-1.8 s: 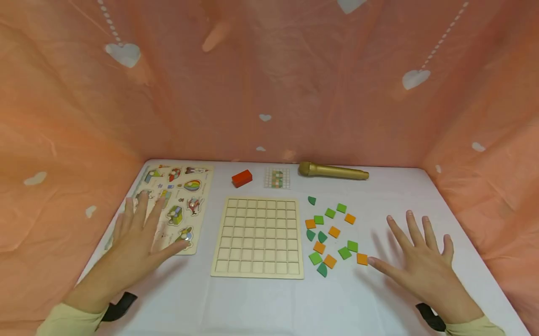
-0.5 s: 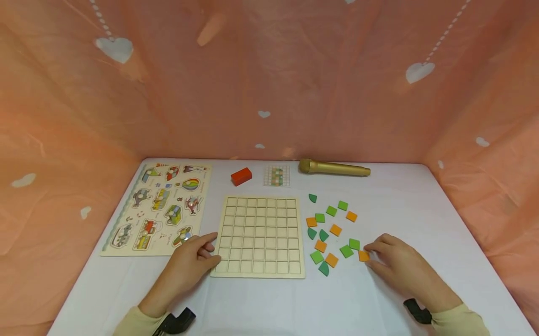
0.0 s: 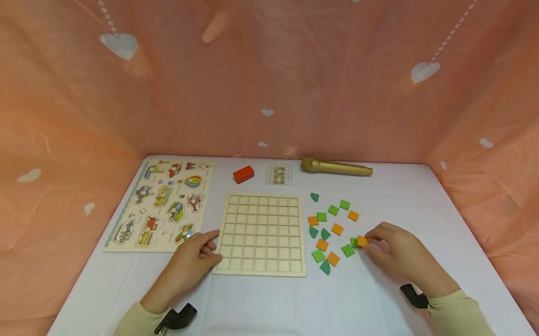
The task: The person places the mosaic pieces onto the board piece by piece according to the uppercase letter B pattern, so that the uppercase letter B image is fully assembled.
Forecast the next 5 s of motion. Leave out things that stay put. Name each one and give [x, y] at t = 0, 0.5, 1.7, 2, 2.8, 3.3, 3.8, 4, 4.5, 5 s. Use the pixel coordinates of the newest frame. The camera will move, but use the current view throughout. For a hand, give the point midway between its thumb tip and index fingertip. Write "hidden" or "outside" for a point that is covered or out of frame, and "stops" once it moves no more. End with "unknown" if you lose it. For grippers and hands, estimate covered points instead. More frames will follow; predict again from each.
orange square tile: [362, 241] [298, 213] [253, 209] stops
light green square tile: [344, 204] [344, 204] [344, 204] [344, 204] [345, 204] [346, 204] [345, 205] [346, 204] [305, 204] [266, 207]
right hand: [361, 245] [298, 217] [253, 211] [288, 201] [343, 206] [345, 208] [346, 207] [346, 207] [306, 207] [266, 208]

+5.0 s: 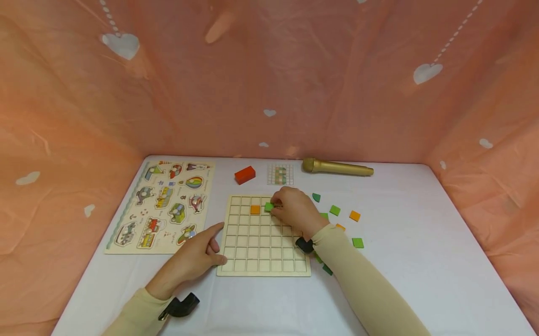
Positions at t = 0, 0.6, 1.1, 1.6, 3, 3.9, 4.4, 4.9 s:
dark green quarter-circle tile: [327, 269] [327, 269] [327, 269] [327, 269] [327, 267] [328, 263] [296, 224] [276, 210]
right hand: [268, 208] [265, 210] [274, 208] [322, 215] [326, 264] [325, 267] [294, 229] [273, 213]

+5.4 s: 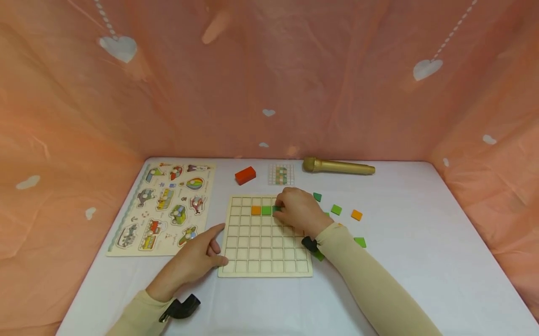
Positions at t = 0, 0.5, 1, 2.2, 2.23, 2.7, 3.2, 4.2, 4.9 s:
orange square tile: [356, 215] [356, 215] [356, 215] [357, 214] [357, 214] [355, 213] [321, 210] [276, 218] [277, 219]
right hand: [273, 211] [273, 211] [290, 210] [353, 217] [353, 217] [353, 217] [321, 214] [276, 220] [278, 219]

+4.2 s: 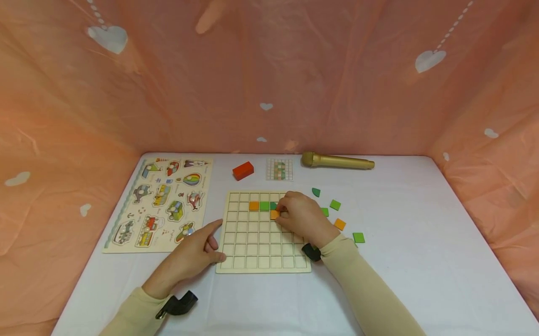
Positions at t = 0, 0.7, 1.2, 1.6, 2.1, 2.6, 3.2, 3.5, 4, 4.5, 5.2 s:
dark green quarter-circle tile: [328, 230] [328, 230] [328, 230] [328, 230] [328, 229] [324, 226] [326, 221] [306, 218] [277, 223] stops
right hand: [275, 216] [276, 216] [307, 206] [326, 222] [329, 237] [325, 231] [321, 224] [303, 221] [273, 227] stops

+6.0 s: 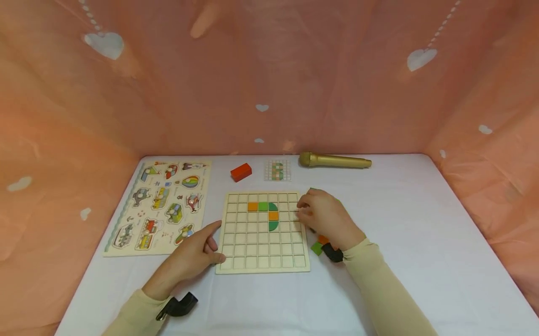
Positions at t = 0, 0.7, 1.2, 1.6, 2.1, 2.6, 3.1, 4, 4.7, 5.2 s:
light green square tile: [332, 203] [333, 203] [334, 202] [330, 202] [296, 208] [264, 222] [262, 225] stops
right hand: [295, 212] [330, 204] [333, 204] [329, 205] [295, 210] [264, 224] [261, 228] [261, 228] [262, 227] [270, 221]

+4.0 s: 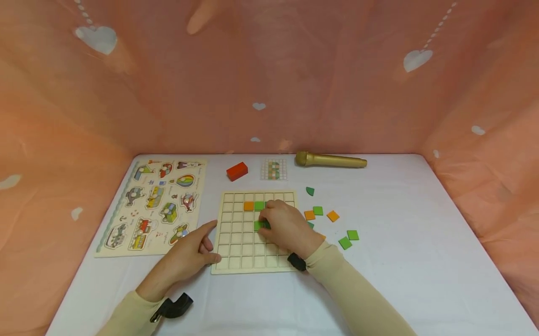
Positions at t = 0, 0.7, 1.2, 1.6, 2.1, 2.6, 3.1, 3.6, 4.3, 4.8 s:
light green square tile: [318, 210] [318, 210] [318, 210] [317, 210] [317, 210] [317, 210] [317, 210] [316, 205] [253, 213] [249, 215]
right hand: [258, 228] [258, 226] [267, 221] [295, 212] [313, 210] [318, 211] [319, 211] [316, 207] [251, 215] [247, 217]

